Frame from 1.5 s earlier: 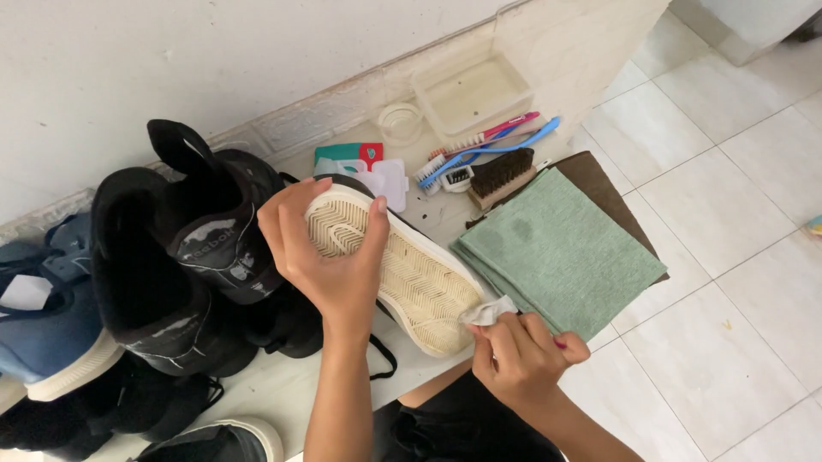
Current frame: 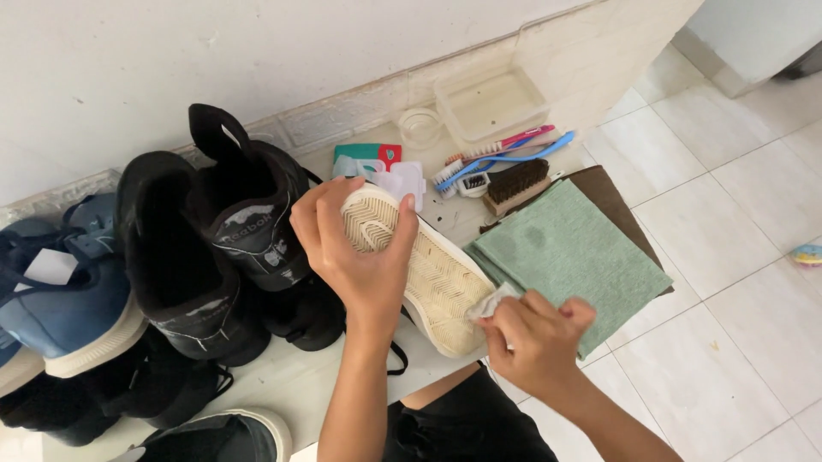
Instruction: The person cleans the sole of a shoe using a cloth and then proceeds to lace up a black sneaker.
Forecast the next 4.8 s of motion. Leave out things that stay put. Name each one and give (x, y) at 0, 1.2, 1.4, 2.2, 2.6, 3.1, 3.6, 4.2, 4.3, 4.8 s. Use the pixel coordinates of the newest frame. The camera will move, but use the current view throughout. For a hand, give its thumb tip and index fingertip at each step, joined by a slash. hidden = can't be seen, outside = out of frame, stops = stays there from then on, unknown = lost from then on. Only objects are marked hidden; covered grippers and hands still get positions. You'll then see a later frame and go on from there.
white wipe wrapped on a pink-handled pick: (495, 304) (494, 297) (497, 292) (494, 291) (489, 296) (491, 289) (485, 288) (485, 300) (485, 304) (497, 283)
right hand: (488, 308)/(505, 331) (485, 303)/(509, 328) (486, 299)/(510, 332) (486, 294)/(506, 326) (481, 302)/(494, 325) (481, 299)/(507, 328) (474, 308)/(505, 315) (470, 314)/(503, 342) (470, 314)/(501, 348) (491, 288)/(521, 307)

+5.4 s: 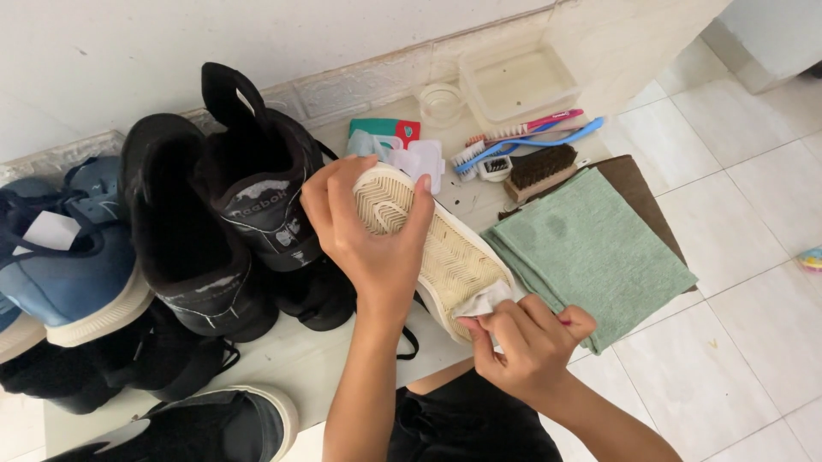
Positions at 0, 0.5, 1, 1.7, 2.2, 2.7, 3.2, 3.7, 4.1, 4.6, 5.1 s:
white wipe wrapped on a pink-handled pick: (488, 302) (514, 280) (550, 275) (524, 303) (519, 303) (509, 311) (523, 303) (526, 296) (510, 316) (525, 301) (516, 309)
left hand: (418, 173)/(374, 163) (420, 173)/(373, 162) (424, 169)/(384, 158) (443, 168)/(396, 159) (441, 165)/(394, 158) stops
right hand: (466, 311)/(499, 343) (490, 284)/(518, 317) (543, 278)/(563, 312) (525, 297)/(541, 329) (516, 305)/(535, 339) (519, 307)/(530, 350) (522, 298)/(537, 334) (526, 300)/(538, 341) (525, 314)/(526, 360) (521, 298)/(537, 337) (523, 304)/(533, 341)

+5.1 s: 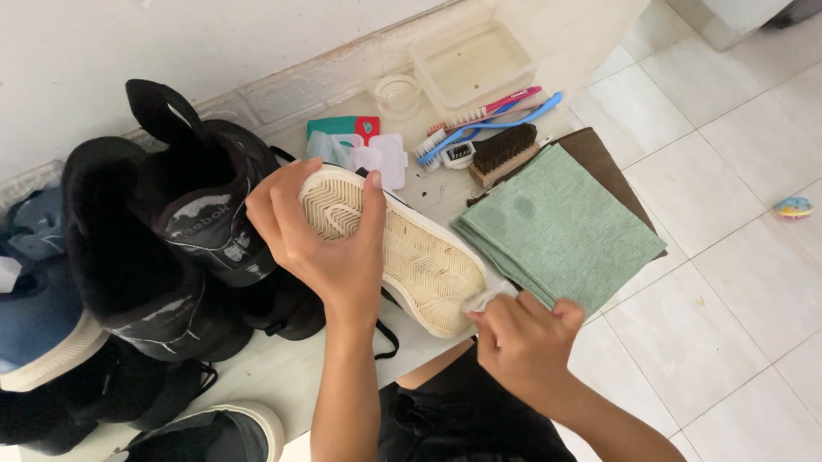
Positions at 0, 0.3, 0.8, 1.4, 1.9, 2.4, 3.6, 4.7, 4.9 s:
black Nike high-top sneaker: (396, 252) (403, 244) (428, 260) (473, 259) (437, 271) (448, 299) (432, 273) stops
white wipe wrapped on a pink-handled pick: (488, 300) (545, 253) (560, 196) stops
black shoelace: (390, 340) (390, 340) (390, 340) (376, 330) (366, 323) (401, 372) (515, 352) (466, 377) (487, 368)
left hand: (365, 167)/(319, 166) (373, 177)/(324, 173) (399, 308)/(331, 255) (390, 260)/(367, 221) (404, 354)/(411, 352) (451, 431)/(463, 447) (396, 401)/(391, 384) outside outside
right hand: (486, 299)/(498, 335) (535, 252)/(560, 274) (533, 221)/(556, 187) (472, 342)/(517, 241) (449, 325)/(484, 250) (468, 369)/(461, 350) (533, 333)/(535, 327) (525, 345)/(516, 349) (556, 330)/(546, 328)

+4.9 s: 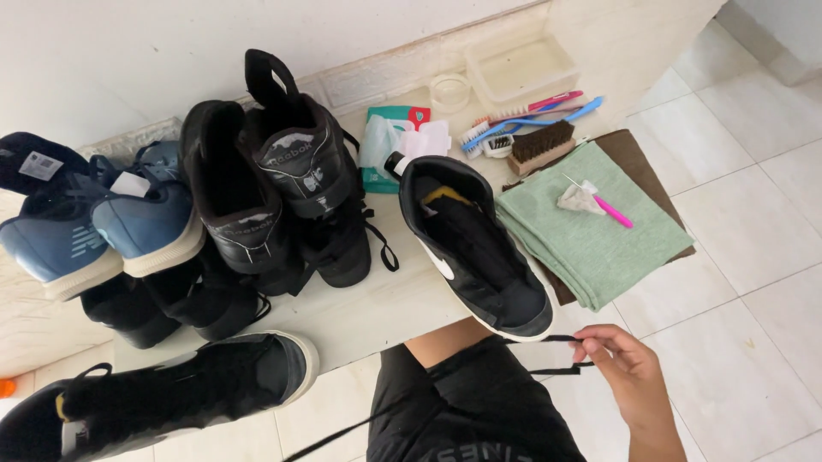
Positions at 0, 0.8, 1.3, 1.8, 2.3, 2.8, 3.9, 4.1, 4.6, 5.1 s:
black Nike high-top sneaker: (475, 248) (475, 248) (475, 248) (422, 269) (419, 270) (417, 273) (408, 260) (406, 262) (407, 274) (405, 266)
black shoelace: (514, 366) (513, 363) (553, 287) (471, 298) (482, 266) (486, 300) (443, 305) (439, 304) (412, 325) (407, 320)
left hand: outside/(252, 442) (327, 380)/(338, 408) (435, 208)/(408, 196) (379, 211)/(384, 200) (370, 200)/(368, 180) (362, 288)/(370, 283) (434, 307)/(440, 298) (435, 305)/(440, 303) (382, 318)/(391, 315) (393, 323)/(401, 314)
right hand: (587, 340)/(576, 338) (722, 384)/(724, 368) unknown

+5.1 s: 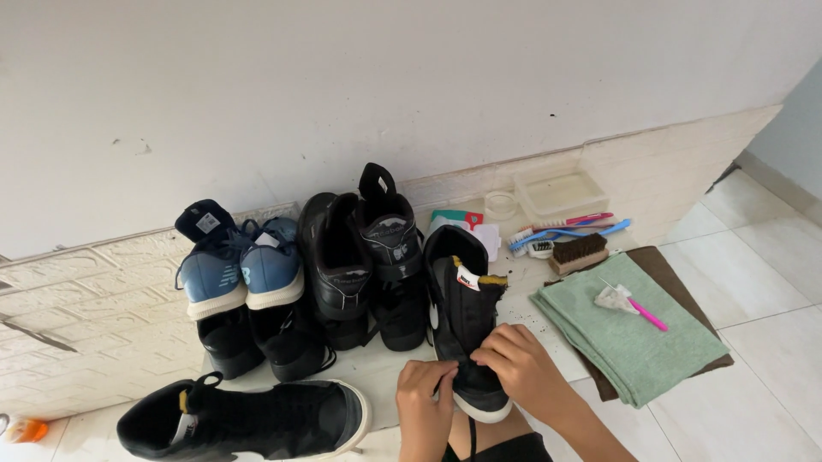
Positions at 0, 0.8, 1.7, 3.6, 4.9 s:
black shoelace: (465, 367) (466, 368) (472, 371) (500, 364) (492, 369)
left hand: (451, 370)/(459, 363) (454, 376)/(457, 376) (475, 367)/(465, 362) (467, 414)/(449, 399) (473, 442)/(503, 444)
right hand: (481, 354)/(473, 355) (481, 356)/(468, 358) (488, 357)/(477, 370) (509, 352)/(523, 373) (506, 346)/(525, 369)

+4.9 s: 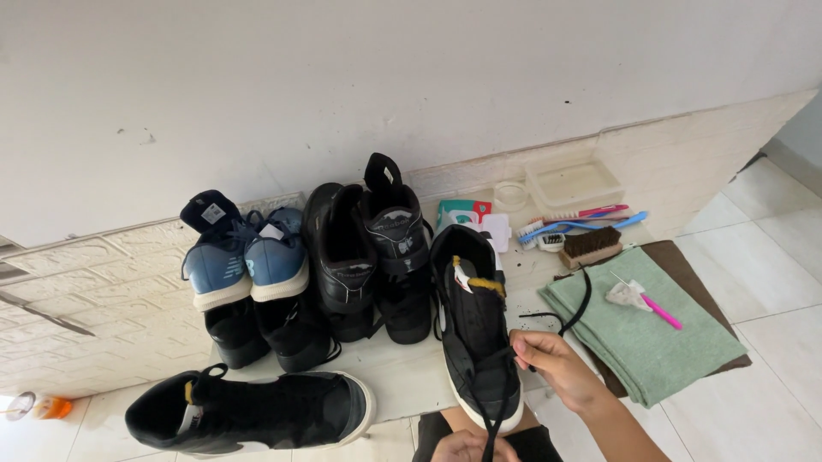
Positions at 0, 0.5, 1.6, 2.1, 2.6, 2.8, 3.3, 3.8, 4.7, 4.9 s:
black Nike high-top sneaker: (475, 327) (477, 337) (535, 339) (528, 350) (522, 358) (492, 356) (485, 359) (481, 368) stops
black shoelace: (498, 363) (506, 372) (599, 384) (619, 387) (638, 389) (626, 391) (620, 379) (571, 378) (466, 330) (485, 359)
left hand: (477, 435)/(508, 439) (475, 417)/(493, 390) (481, 446)/(444, 347) unknown
right hand: (513, 340)/(532, 364) (527, 353)/(544, 383) (654, 379)/(659, 383) unknown

